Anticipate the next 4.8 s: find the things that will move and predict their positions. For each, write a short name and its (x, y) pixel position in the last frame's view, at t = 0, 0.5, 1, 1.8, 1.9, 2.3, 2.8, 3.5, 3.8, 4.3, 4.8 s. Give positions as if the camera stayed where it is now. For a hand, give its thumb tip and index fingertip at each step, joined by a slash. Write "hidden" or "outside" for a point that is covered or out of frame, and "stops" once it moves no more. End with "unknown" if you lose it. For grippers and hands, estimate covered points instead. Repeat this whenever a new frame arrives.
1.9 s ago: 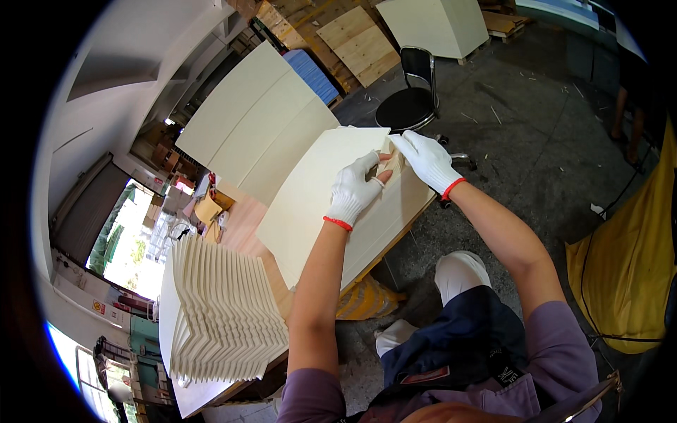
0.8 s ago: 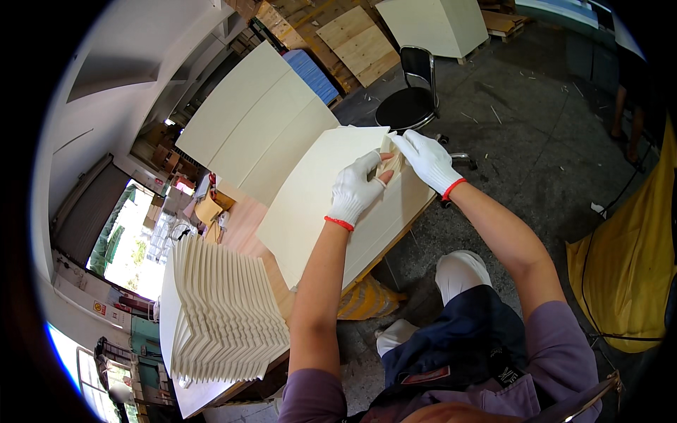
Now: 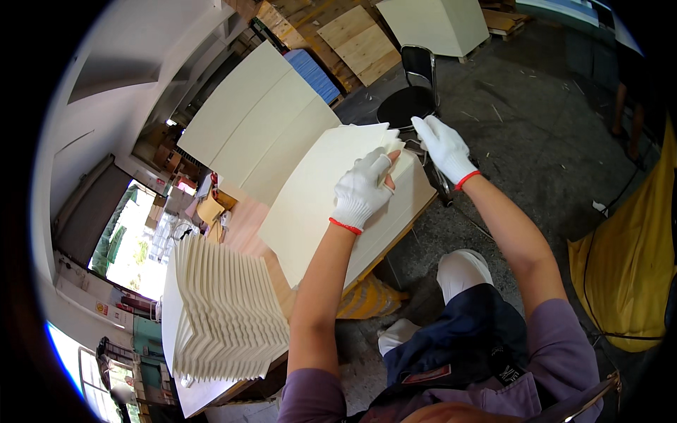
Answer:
fanned bunch of cream paper sheets: (320, 190) (319, 190) (319, 189) (320, 189) (320, 189) (319, 189) (319, 189) (320, 188) (322, 190) (335, 187) (375, 202)
left hand: (388, 177)/(393, 153) (383, 165)/(381, 154) (392, 171)/(385, 158) (392, 172)/(389, 159) (392, 173)/(388, 158) (389, 169)/(389, 156) (391, 171)/(390, 158) (394, 174)/(392, 159) (388, 174)/(396, 153) (378, 248)/(378, 235) (318, 276)/(343, 260)
right hand: (411, 128)/(419, 140) (397, 155)/(410, 147) (398, 138)/(404, 146) (399, 139)/(405, 145) (398, 138)/(407, 146) (398, 138)/(408, 147) (397, 139)/(406, 148) (400, 139)/(411, 149) (403, 132)/(412, 134) (376, 164)/(372, 163) (446, 164)/(441, 160)

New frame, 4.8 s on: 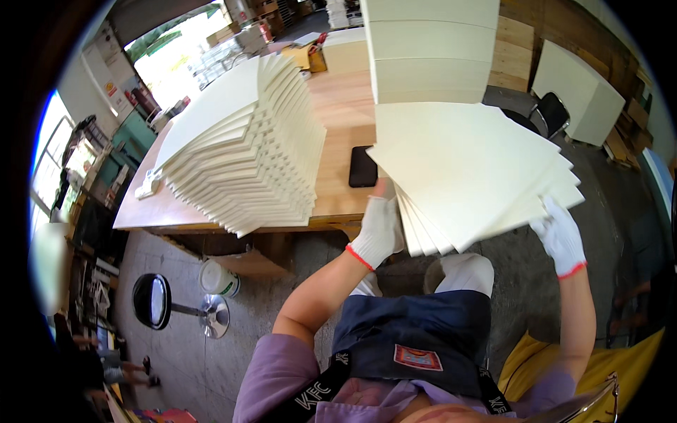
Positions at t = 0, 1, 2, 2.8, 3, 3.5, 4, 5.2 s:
fanned bunch of cream paper sheets: (465, 169) (214, 95) (249, 79) stops
left hand: (394, 183)/(419, 188) (189, 118)/(190, 116) (272, 193)/(272, 165) (492, 156)/(496, 152) (496, 155)/(502, 152) (498, 163)/(501, 147) stops
right hand: (546, 195)/(539, 189) (234, 81)/(234, 93) (466, 194)/(451, 198) (516, 153)/(527, 159) (523, 140)/(520, 155) (529, 147)/(523, 155) stops

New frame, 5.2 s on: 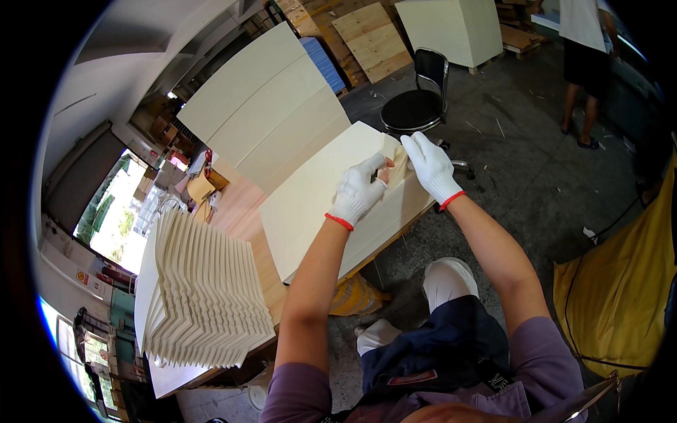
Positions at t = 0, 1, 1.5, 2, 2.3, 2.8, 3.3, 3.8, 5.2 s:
left hand: (388, 173)/(387, 163) (389, 164)/(387, 143) (393, 172)/(389, 153) stops

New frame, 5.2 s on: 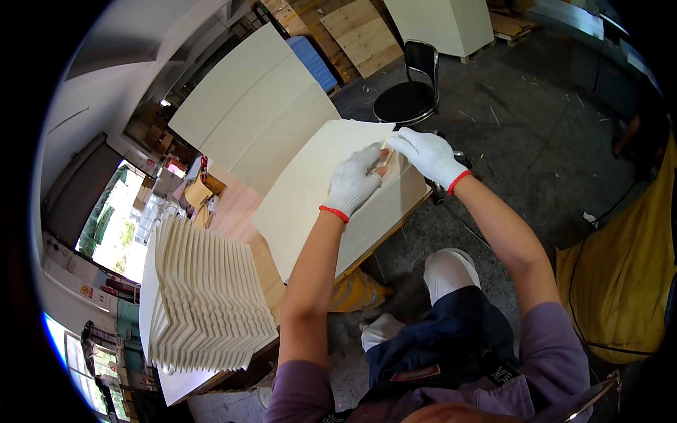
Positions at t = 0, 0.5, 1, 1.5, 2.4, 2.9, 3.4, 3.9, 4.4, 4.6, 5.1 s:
right hand: (392, 141)/(399, 143) (398, 136)/(400, 143) (398, 139)/(399, 140) (398, 138)/(403, 143) (399, 139)/(405, 144) (400, 138)/(406, 145) (405, 159)/(422, 158) (392, 149)/(401, 146) (400, 139)/(404, 150) stops

